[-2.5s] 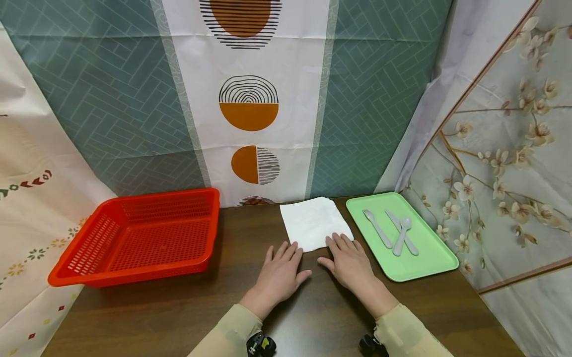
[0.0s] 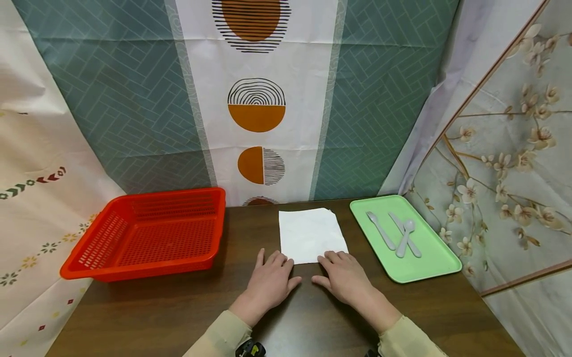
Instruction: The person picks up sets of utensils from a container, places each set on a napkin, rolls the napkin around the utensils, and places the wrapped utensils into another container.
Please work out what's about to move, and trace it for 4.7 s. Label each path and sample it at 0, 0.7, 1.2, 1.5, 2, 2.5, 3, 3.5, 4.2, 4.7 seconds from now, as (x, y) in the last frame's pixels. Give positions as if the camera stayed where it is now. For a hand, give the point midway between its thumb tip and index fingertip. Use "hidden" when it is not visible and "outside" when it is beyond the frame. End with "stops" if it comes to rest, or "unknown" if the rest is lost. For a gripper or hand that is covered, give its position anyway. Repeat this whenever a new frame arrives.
white paper napkin: (312, 235) (308, 238) (308, 239) (307, 243) (303, 250) (299, 256) (295, 260) stops
left hand: (293, 272) (300, 266) (301, 270) (297, 272) (290, 274) (282, 279) (274, 280) (272, 280) (269, 277) (274, 276)
right hand: (314, 270) (316, 249) (316, 255) (314, 259) (310, 270) (304, 278) (299, 284) (300, 282) (306, 273) (306, 276)

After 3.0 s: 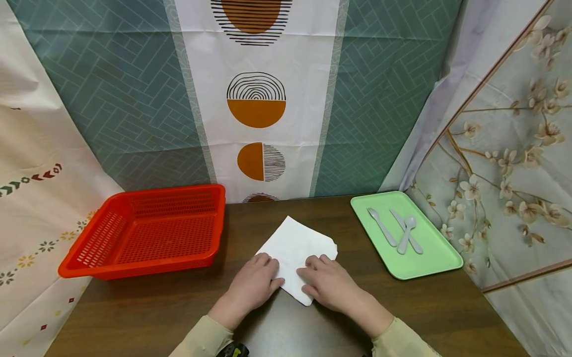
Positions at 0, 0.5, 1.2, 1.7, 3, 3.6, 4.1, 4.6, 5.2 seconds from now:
right hand: (300, 281) (301, 279) (307, 271) (307, 273) (307, 273) (313, 258) (327, 246) (346, 240) (363, 235)

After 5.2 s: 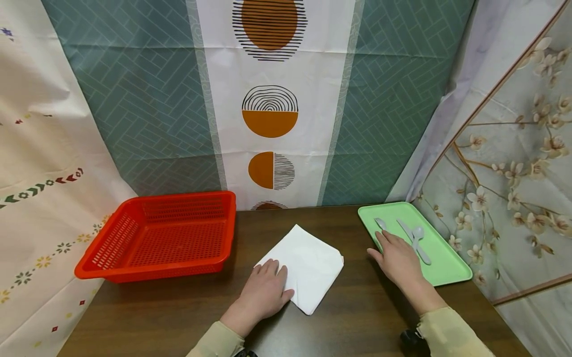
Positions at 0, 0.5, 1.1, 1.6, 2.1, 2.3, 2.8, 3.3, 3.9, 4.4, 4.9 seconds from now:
gray plastic fork: (389, 236) (389, 236) (389, 236) (388, 235) (387, 236) (387, 236) (388, 236) (384, 232) (366, 230) (344, 235) (326, 243)
right hand: (371, 243) (383, 243) (388, 246) (390, 249) (392, 248) (392, 248) (395, 248) (390, 242) (372, 241) (353, 248) (333, 254)

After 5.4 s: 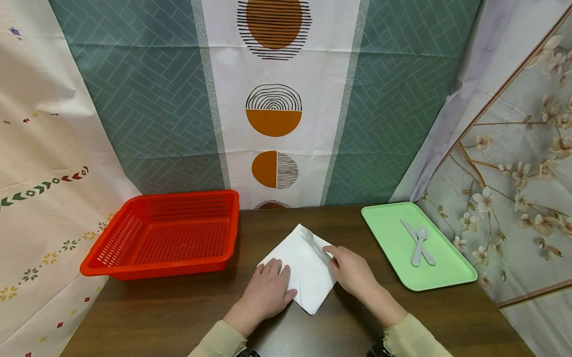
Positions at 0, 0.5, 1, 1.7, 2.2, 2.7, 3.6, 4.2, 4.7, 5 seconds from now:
gray plastic fork: (319, 251) (314, 253) (313, 251) (311, 252) (305, 250) (302, 247) stops
right hand: (325, 258) (319, 260) (317, 260) (312, 271) (307, 269) (302, 266) (300, 265) (301, 265) (304, 265) (312, 259)

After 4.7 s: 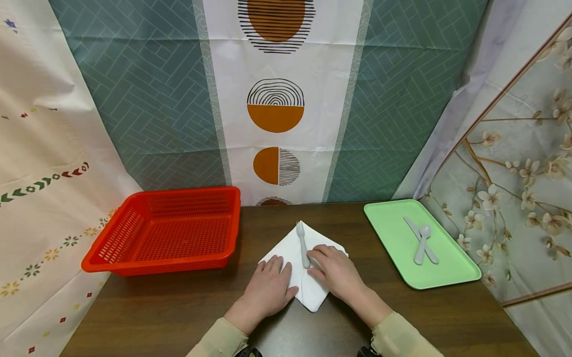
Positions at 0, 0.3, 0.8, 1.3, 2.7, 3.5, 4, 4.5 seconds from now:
right hand: (306, 262) (314, 257) (330, 249) (357, 241) (394, 242) (405, 247) (408, 249) (411, 251)

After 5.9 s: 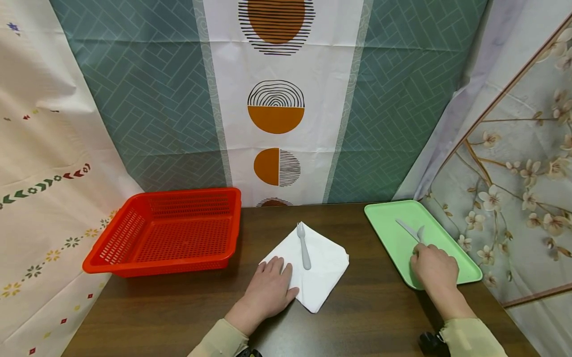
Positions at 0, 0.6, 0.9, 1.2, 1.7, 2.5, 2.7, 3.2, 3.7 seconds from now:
gray plastic spoon: (420, 244) (418, 243) (413, 241) (412, 239) (399, 236) (379, 236) (372, 235) (346, 236) (332, 239)
right hand: (416, 256) (413, 252) (410, 251) (408, 250) (401, 249) (381, 251) (374, 251) (349, 251) (335, 253)

